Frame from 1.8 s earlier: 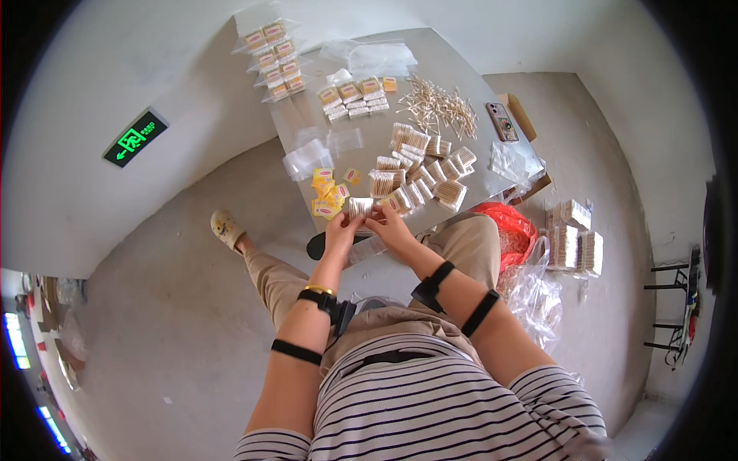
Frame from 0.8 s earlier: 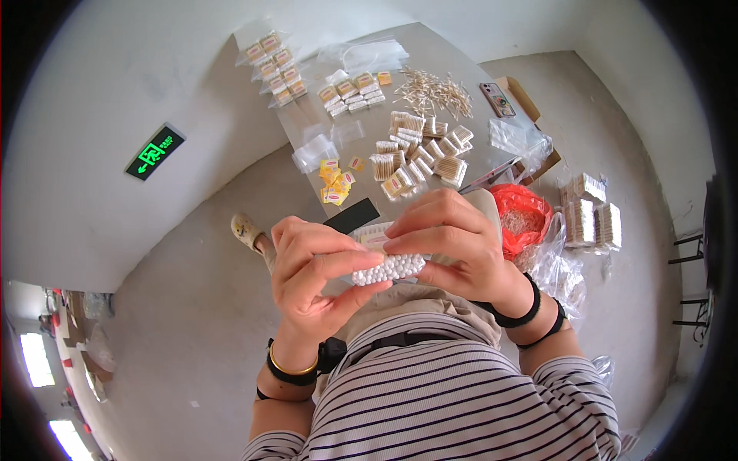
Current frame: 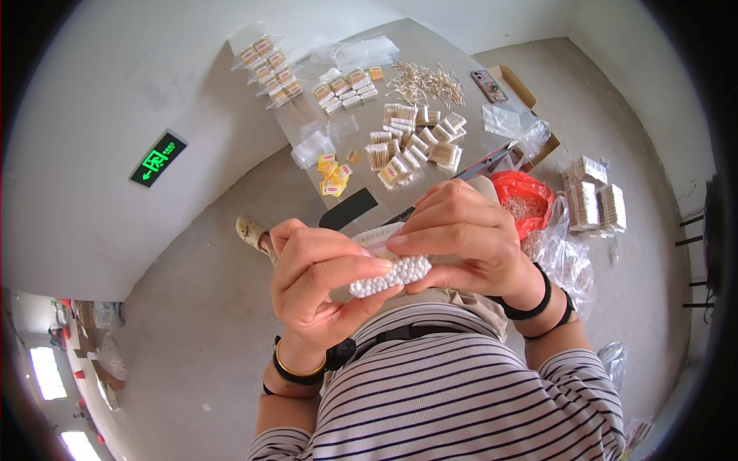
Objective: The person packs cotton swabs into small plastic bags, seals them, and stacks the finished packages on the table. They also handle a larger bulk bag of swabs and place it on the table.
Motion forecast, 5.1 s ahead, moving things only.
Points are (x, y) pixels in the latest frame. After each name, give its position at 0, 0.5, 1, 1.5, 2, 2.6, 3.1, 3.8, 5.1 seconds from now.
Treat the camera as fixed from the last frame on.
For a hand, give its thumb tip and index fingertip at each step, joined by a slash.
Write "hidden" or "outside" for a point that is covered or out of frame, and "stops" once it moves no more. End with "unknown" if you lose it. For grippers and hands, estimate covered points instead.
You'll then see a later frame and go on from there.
small clear pack of cotton swabs: (386, 260) (390, 267) (383, 265) (379, 263) (382, 261) (387, 250) (379, 235) (375, 218) (374, 235)
left hand: (404, 283)/(384, 263) (411, 292)/(386, 267) (393, 282)/(380, 262) (388, 278)/(374, 253) (386, 278)/(385, 276) (383, 265)/(374, 264) (388, 254)/(355, 219) (381, 230)/(344, 178) (383, 259)/(359, 228)
right hand: (409, 284)/(396, 248) (416, 287)/(400, 253) (416, 285)/(400, 254) (409, 281)/(397, 253) (413, 277)/(401, 249) (405, 272)/(398, 240) (405, 235)/(399, 217) (386, 210)/(379, 184) (394, 255)/(384, 211)

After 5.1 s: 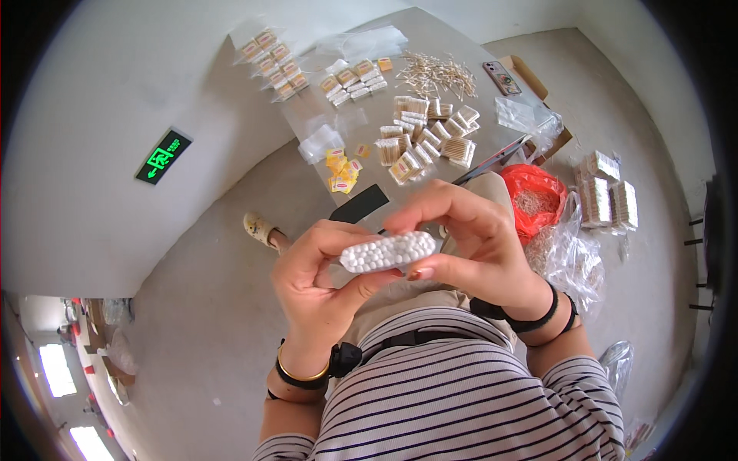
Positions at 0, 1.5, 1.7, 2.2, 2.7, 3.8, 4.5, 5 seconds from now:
small clear pack of cotton swabs: (387, 251) (394, 225) (397, 220) (395, 227) (396, 232) (389, 283) (403, 292) (393, 275)
left hand: (397, 276)/(371, 243) (382, 234)/(307, 158) (376, 224)/(302, 154) (380, 225)/(304, 163) (375, 233)/(308, 165) (402, 289)/(382, 266) (415, 303)/(397, 278) (409, 287)/(385, 262)
right hand: (410, 275)/(399, 226) (428, 225)/(420, 198) (416, 242)/(413, 207) (405, 261)/(408, 221) (404, 267)/(408, 226) (421, 285)/(421, 269) (430, 300)/(414, 265) (417, 286)/(406, 243)

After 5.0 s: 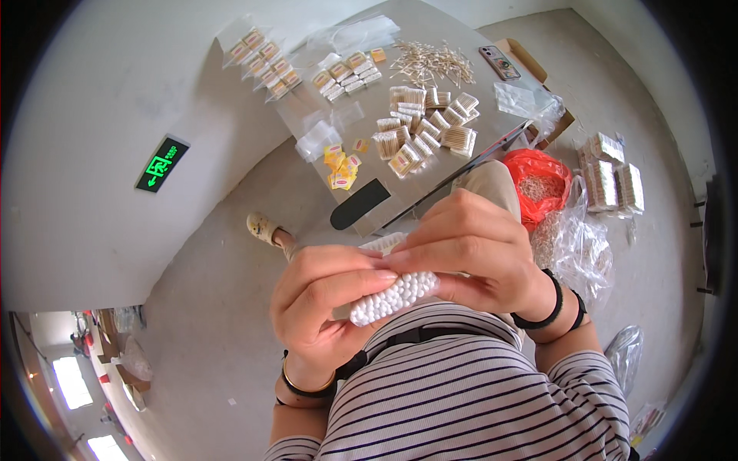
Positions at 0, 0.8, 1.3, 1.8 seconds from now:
small clear pack of cotton swabs: (390, 286) (360, 212) (353, 210) (383, 193)
left hand: (408, 295)/(380, 273) (359, 218)/(337, 190) (350, 211)/(346, 199) (359, 240)/(351, 235)
right hand: (415, 296)/(400, 253) (377, 176)/(391, 190) (360, 178)/(375, 187) (378, 182)/(389, 183)

